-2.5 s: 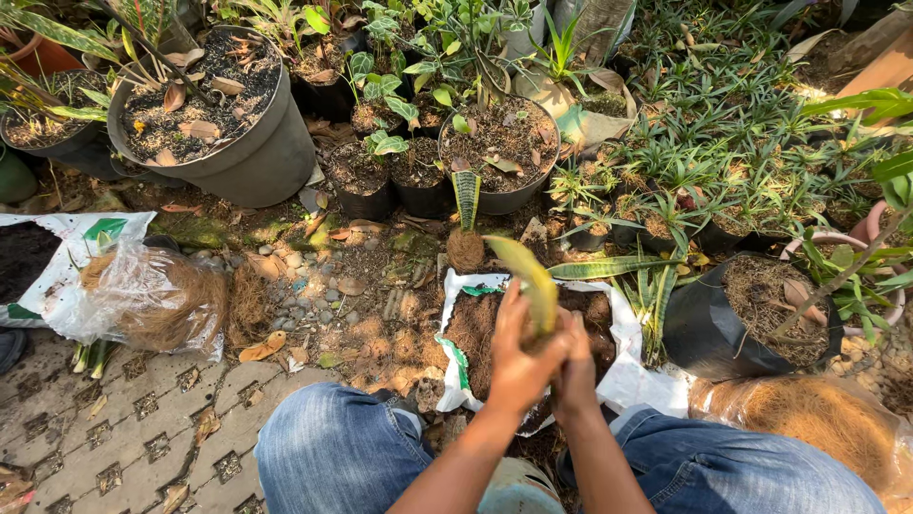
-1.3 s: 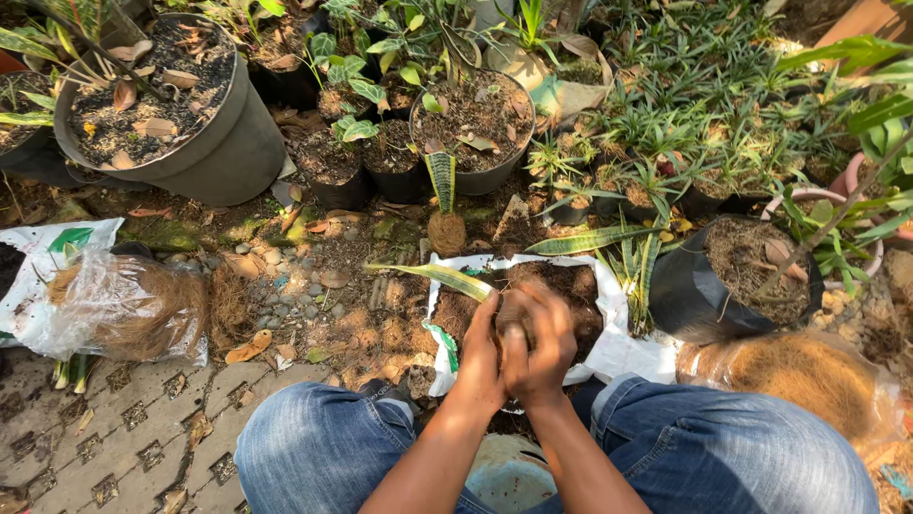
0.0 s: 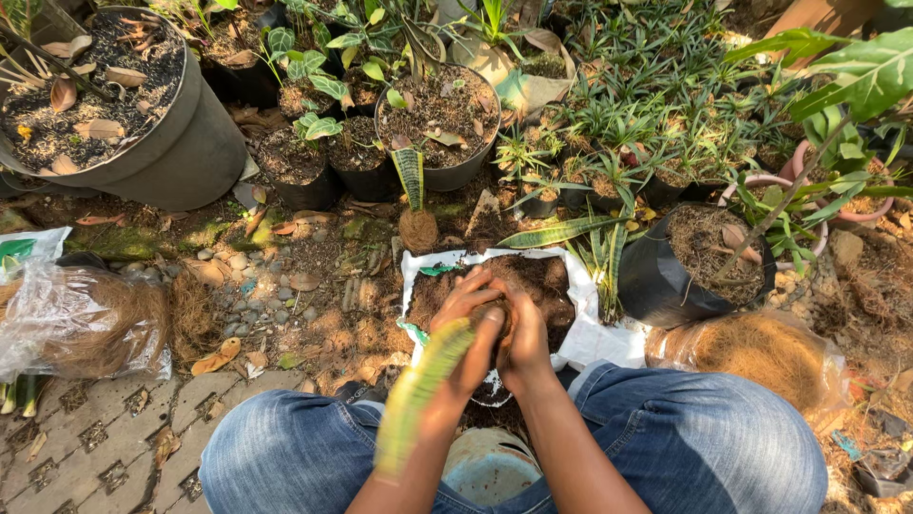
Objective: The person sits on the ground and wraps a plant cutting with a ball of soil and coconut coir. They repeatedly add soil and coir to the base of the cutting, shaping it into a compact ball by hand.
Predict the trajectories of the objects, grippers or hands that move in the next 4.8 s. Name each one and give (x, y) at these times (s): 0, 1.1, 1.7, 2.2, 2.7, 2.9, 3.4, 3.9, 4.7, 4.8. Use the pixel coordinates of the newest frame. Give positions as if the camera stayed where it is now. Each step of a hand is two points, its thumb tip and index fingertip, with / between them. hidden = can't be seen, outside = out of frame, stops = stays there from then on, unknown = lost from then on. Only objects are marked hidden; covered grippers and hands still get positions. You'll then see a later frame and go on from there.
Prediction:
snake plant cutting with soil ball: (459, 340) (459, 312) (495, 340) (463, 314) (461, 320) (463, 319) (462, 321) (481, 296) (464, 292) (468, 294)
left hand: (497, 312)/(496, 292) (454, 282)/(478, 289) (534, 327)/(515, 285) (448, 277)/(459, 266) (464, 297)/(460, 286) (469, 294)/(461, 283) (466, 296)/(459, 264) (496, 291)/(458, 251) (479, 287)/(486, 282) (472, 286)/(483, 281)
right hand: (512, 286)/(493, 276) (498, 279)/(475, 273) (520, 278)/(502, 280) (511, 281)/(488, 293) (494, 291)/(481, 279) (492, 289)/(476, 280) (476, 300)/(472, 262) (514, 281)/(480, 279) (492, 298)/(481, 277) (506, 292)/(486, 271)

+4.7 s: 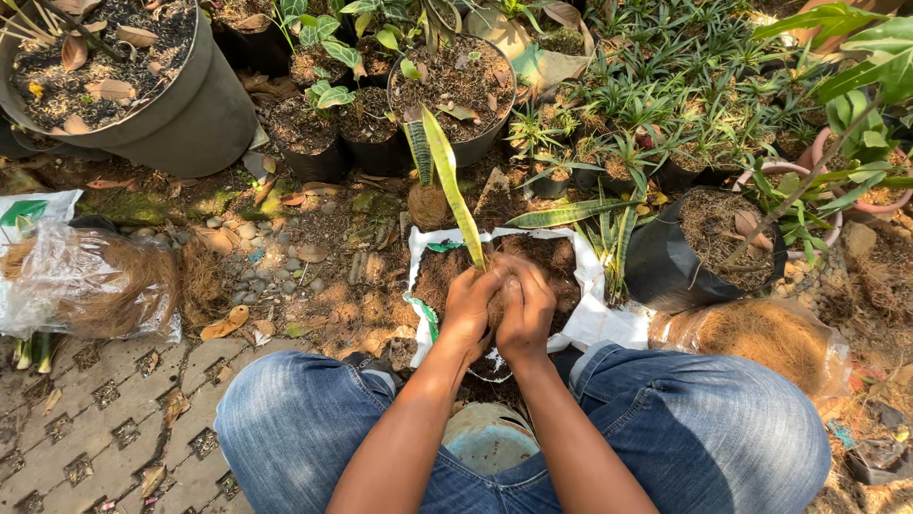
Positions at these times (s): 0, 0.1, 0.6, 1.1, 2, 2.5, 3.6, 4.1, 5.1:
snake plant cutting with soil ball: (484, 271) (488, 273) (515, 274) (513, 282) (508, 282) (487, 277) (475, 287) (486, 272) (453, 269)
left hand: (498, 268)/(506, 263) (492, 266)/(503, 262) (511, 284)/(484, 250) (518, 292)/(501, 261) (487, 276)/(495, 257) (472, 274)/(498, 263) (465, 267)/(485, 252) (477, 258)/(486, 253) (439, 259)/(435, 261)
right hand: (513, 278)/(503, 257) (527, 273)/(508, 252) (547, 259)/(504, 263) (524, 273)/(502, 272) (525, 274)/(506, 268) (500, 274)/(492, 274) (490, 278)/(484, 269) (536, 267)/(503, 250) (481, 280)/(487, 269)

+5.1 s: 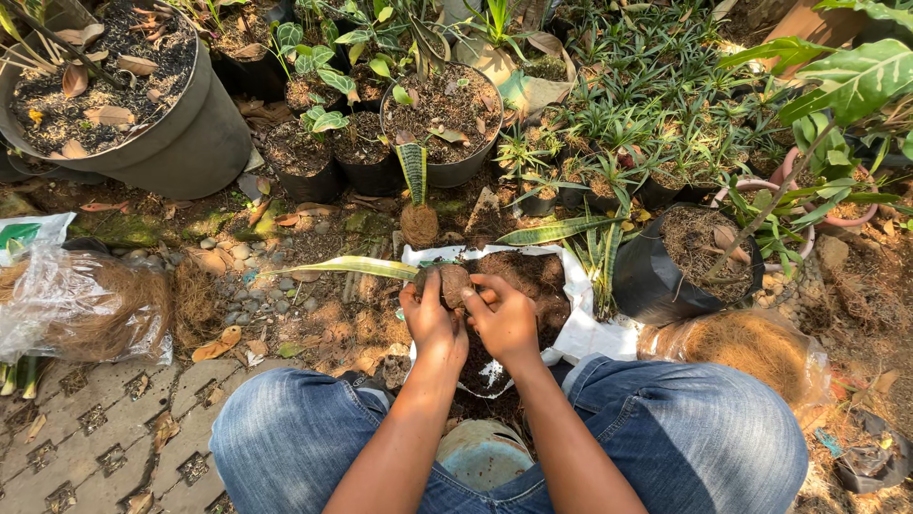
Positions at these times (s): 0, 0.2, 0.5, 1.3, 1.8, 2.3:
snake plant cutting with soil ball: (442, 281) (441, 283) (437, 283) (438, 283) (438, 286) (464, 285)
left hand: (428, 272)/(424, 275) (426, 273)/(419, 276) (419, 270)/(417, 268) (417, 267)/(427, 264) (428, 272)/(422, 271) (476, 285)/(473, 270)
right hand: (470, 291)/(475, 280) (472, 293)/(471, 288) (471, 301)/(471, 301) (469, 307)/(466, 309) (554, 261)/(549, 241) (527, 266)/(509, 255)

